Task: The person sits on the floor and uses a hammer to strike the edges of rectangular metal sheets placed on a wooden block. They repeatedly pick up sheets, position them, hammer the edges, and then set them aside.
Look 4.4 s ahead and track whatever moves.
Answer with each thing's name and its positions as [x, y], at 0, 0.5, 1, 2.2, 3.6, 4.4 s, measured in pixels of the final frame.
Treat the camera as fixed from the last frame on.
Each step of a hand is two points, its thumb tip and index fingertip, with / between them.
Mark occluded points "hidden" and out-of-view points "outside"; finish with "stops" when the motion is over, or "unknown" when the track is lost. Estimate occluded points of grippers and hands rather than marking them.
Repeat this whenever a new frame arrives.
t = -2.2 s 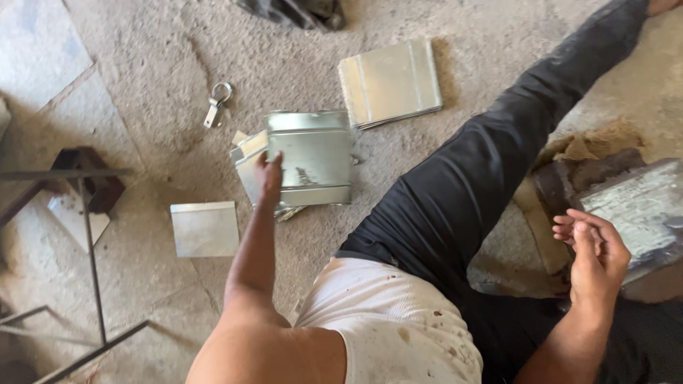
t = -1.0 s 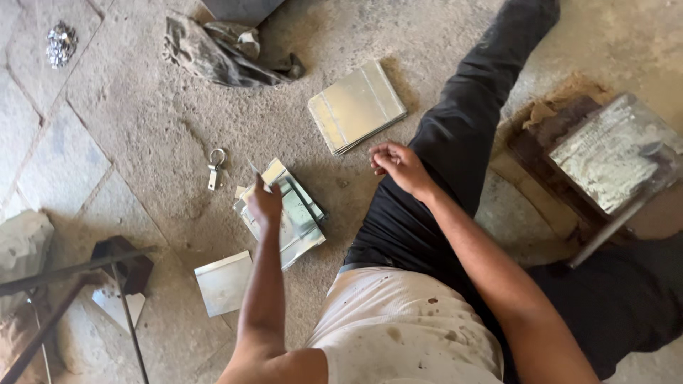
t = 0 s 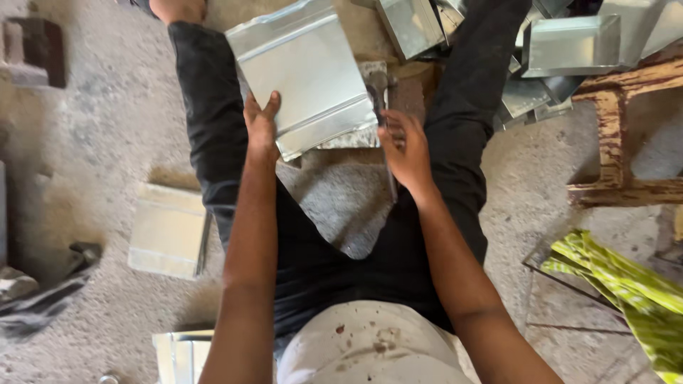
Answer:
creased rectangular metal sheet: [302, 77] [291, 75] [318, 54] [332, 42] [340, 46] [348, 50]
metal hammer: [383, 128] [399, 135] [398, 147] [420, 122] [483, 82] [622, 195]
left hand: [279, 95]/[262, 79] [270, 92]/[251, 82] [303, 61]/[277, 54] [311, 54]/[284, 45] [321, 53]/[294, 53] [325, 56]/[303, 52]
right hand: [379, 132]/[385, 112] [391, 143]/[385, 130] [396, 149]/[394, 133] [434, 127]/[419, 138] [465, 154]/[450, 158] [611, 208]/[570, 166]

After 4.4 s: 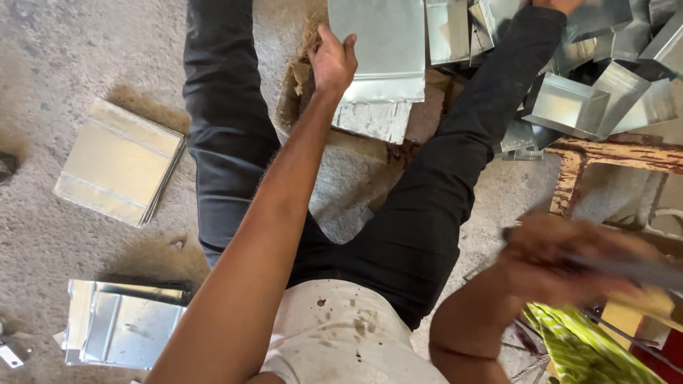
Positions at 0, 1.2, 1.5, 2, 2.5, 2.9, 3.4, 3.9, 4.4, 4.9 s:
creased rectangular metal sheet: [377, 38] [369, 24] [372, 30] [369, 34] [364, 30] [364, 34] [358, 42] [358, 40] [354, 42] [349, 37]
metal hammer: [619, 269] [406, 131] [552, 242] [578, 169] [453, 122] [462, 146] [611, 261] [587, 182] [448, 130] [423, 141]
left hand: [350, 37]/[328, 26] [341, 30]/[325, 23] [343, 33]/[326, 22] [342, 37]/[325, 27] [339, 37]/[322, 31] [337, 38]/[317, 28] [334, 45]/[314, 30] [332, 44]/[315, 32] [324, 42]/[305, 22] [321, 43]/[301, 24]
right hand: [606, 278]/[579, 229] [413, 187]/[396, 192] [464, 224]/[444, 199] [513, 204]/[482, 196] [448, 176]/[429, 181] [439, 184]/[425, 180] [509, 248]/[489, 214] [525, 214]/[497, 195] [439, 171]/[424, 179] [429, 169]/[417, 177]

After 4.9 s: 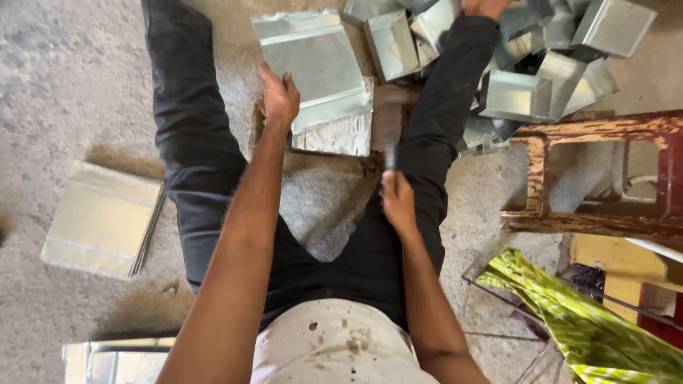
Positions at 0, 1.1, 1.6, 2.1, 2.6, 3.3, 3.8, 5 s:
creased rectangular metal sheet: [312, 69] [322, 70] [317, 72] [332, 57] [327, 62] [324, 64] [325, 65] [323, 54]
metal hammer: [390, 149] [393, 157] [387, 155] [415, 157] [459, 166] [377, 150] [397, 143] [357, 134]
left hand: [287, 78]/[267, 65] [307, 74]/[277, 64] [302, 80]/[275, 71] [314, 66]/[286, 59] [312, 69]/[283, 60] [310, 72]/[286, 66] [308, 69]/[282, 61] [307, 65]/[285, 61]
right hand: [399, 174]/[391, 183] [396, 187]/[389, 195] [388, 186]/[379, 192] [394, 187]/[387, 194] [418, 199]/[403, 192] [388, 177]/[382, 189] [399, 172]/[389, 184] [364, 180]/[359, 191]

